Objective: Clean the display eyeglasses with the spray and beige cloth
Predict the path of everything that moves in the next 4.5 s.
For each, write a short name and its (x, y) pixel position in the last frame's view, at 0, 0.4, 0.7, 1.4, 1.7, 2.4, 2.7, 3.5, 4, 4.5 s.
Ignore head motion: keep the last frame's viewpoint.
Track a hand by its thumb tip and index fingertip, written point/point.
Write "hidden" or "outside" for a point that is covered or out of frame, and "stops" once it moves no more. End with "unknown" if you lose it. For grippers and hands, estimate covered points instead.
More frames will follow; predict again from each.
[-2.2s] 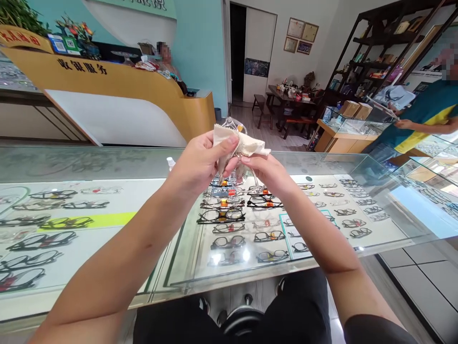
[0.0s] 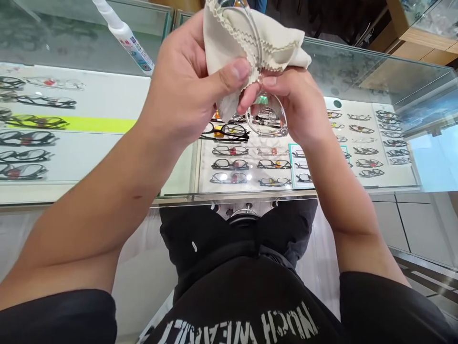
beige cleaning cloth: (250, 46) (243, 46) (244, 40) (239, 59) (240, 42) (231, 29) (239, 62) (253, 101) (254, 101) (259, 94)
clear-framed eyeglasses: (259, 75) (248, 66) (256, 69) (250, 77) (256, 68) (255, 54) (304, 9) (264, 38) (264, 44) (275, 36)
left hand: (261, 64)/(254, 36) (237, 0)/(240, 41) (226, 2)/(236, 43) outside/(224, 53) (223, 13)/(227, 35) outside/(226, 4) outside/(245, 37) (251, 51)/(259, 103) (275, 93)/(256, 111) (278, 99)/(270, 99)
right hand: (256, 68)/(247, 104) (248, 86)/(237, 102) (254, 72)/(241, 100) (239, 91)/(230, 111) (253, 69)/(240, 102) (261, 59)/(240, 93) (321, 4)/(265, 42) (267, 30)/(229, 57) (263, 50)/(230, 57) (274, 44)/(233, 40)

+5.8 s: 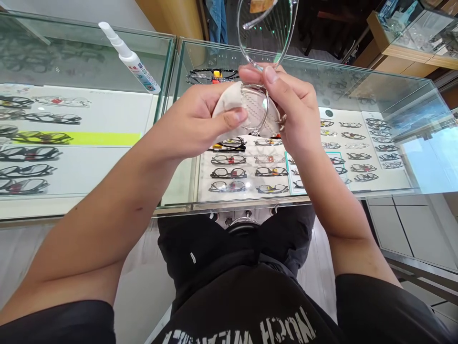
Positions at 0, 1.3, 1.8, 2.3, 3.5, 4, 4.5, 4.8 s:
beige cleaning cloth: (247, 109) (242, 110) (251, 115) (243, 113) (248, 118) (257, 208) (257, 324) (249, 293)
clear-framed eyeglasses: (262, 73) (257, 79) (265, 76) (256, 80) (258, 79) (274, 181) (277, 291) (265, 272)
left hand: (254, 120)/(246, 120) (253, 113)/(252, 93) (256, 124)/(258, 113) (253, 107)/(246, 97) (247, 97)/(243, 110) (274, 209)/(268, 186) (259, 318)/(278, 294) (263, 297)/(267, 280)
right hand: (261, 71)/(238, 78) (252, 77)/(225, 82) (264, 68)/(243, 80) (251, 81)/(227, 82) (256, 73)/(235, 83) (272, 196)/(249, 188) (272, 322)/(245, 316) (263, 293)/(247, 289)

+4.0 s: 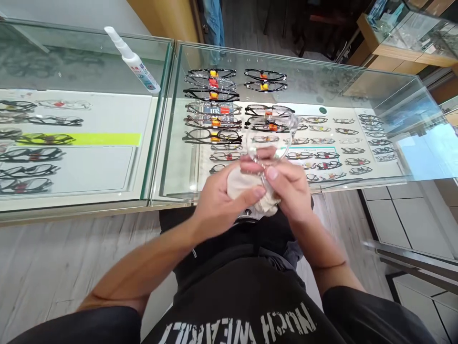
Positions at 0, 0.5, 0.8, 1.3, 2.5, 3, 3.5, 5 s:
beige cleaning cloth: (252, 189) (252, 273) (247, 262) (261, 266) (228, 214) hidden hidden (75, 144)
clear-framed eyeglasses: (266, 162) (270, 258) (261, 252) (278, 258) (311, 222) (297, 200) (248, 134) (231, 70)
left hand: (267, 188)/(262, 171) (254, 280)/(272, 265) (260, 274)/(264, 261) (271, 274)/(273, 268) (213, 226)/(224, 219) unknown
right hand: (264, 174)/(243, 168) (266, 282)/(241, 273) (260, 269)/(245, 264) (275, 277)/(260, 271) (313, 232)/(293, 221) (311, 205)/(285, 217) (279, 126)/(272, 161) (261, 115)/(275, 76)

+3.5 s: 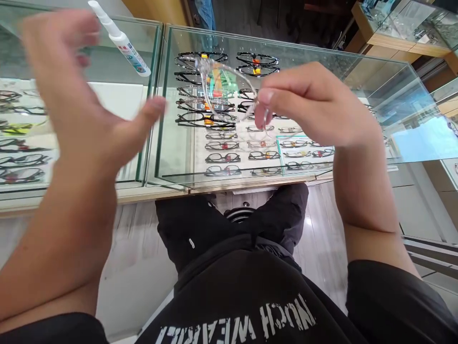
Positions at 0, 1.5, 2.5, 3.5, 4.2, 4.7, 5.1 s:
clear-framed eyeglasses: (235, 97) (217, 37) (221, 49) (229, 52) (225, 47) (223, 47) (229, 49)
right hand: (264, 85)/(261, 131) (250, 86)/(263, 47) (246, 88)/(254, 42) (250, 93)/(263, 50) (248, 98)/(264, 47) (246, 93)/(260, 43) (249, 91)/(266, 40)

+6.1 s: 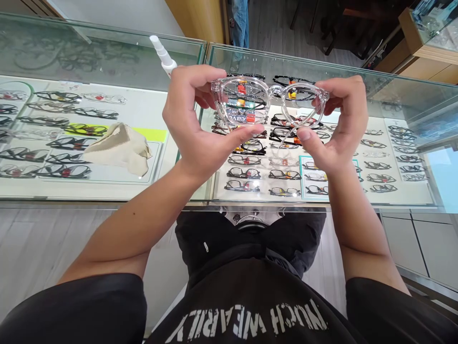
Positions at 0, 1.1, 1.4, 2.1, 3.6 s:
clear-framed eyeglasses: (275, 98) (283, 93) (280, 93) (276, 94) (271, 121)
left hand: (254, 134)/(221, 76) (260, 132)/(223, 59) (255, 125)/(215, 54) (248, 133)/(223, 55) (270, 163)/(261, 87)
right hand: (296, 139)/(309, 92) (301, 141)/(339, 76) (353, 107)/(336, 67) (350, 113)/(318, 86) (291, 129)/(287, 134)

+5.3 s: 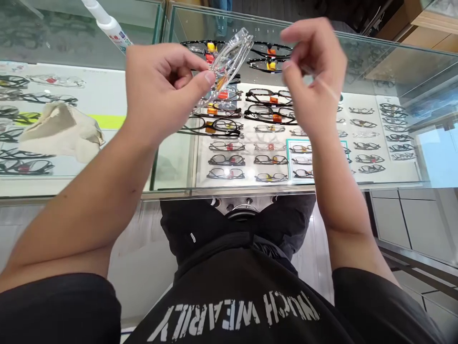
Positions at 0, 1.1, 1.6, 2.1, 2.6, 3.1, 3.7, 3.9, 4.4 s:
clear-framed eyeglasses: (223, 69) (273, 82) stops
black-framed eyeglasses: (270, 65) (270, 65) (267, 64) (239, 44) (244, 73) (248, 68) (234, 53) (246, 69) (196, 45)
left hand: (217, 74)/(210, 76) (270, 86)/(267, 70) (318, 78)/(302, 65) (245, 58)/(238, 36) (229, 93)/(220, 90) (233, 100)/(221, 90) (224, 83)/(217, 77) (235, 100)/(223, 88) (195, 48)/(188, 45)
right hand: (283, 58)/(276, 51) (331, 44)/(334, 35) (327, 50)/(334, 36) (315, 59)/(319, 48) (223, 115)/(242, 118) (236, 104)/(248, 111) (303, 43)/(294, 42) (247, 98)/(238, 75) (247, 99)/(255, 96)

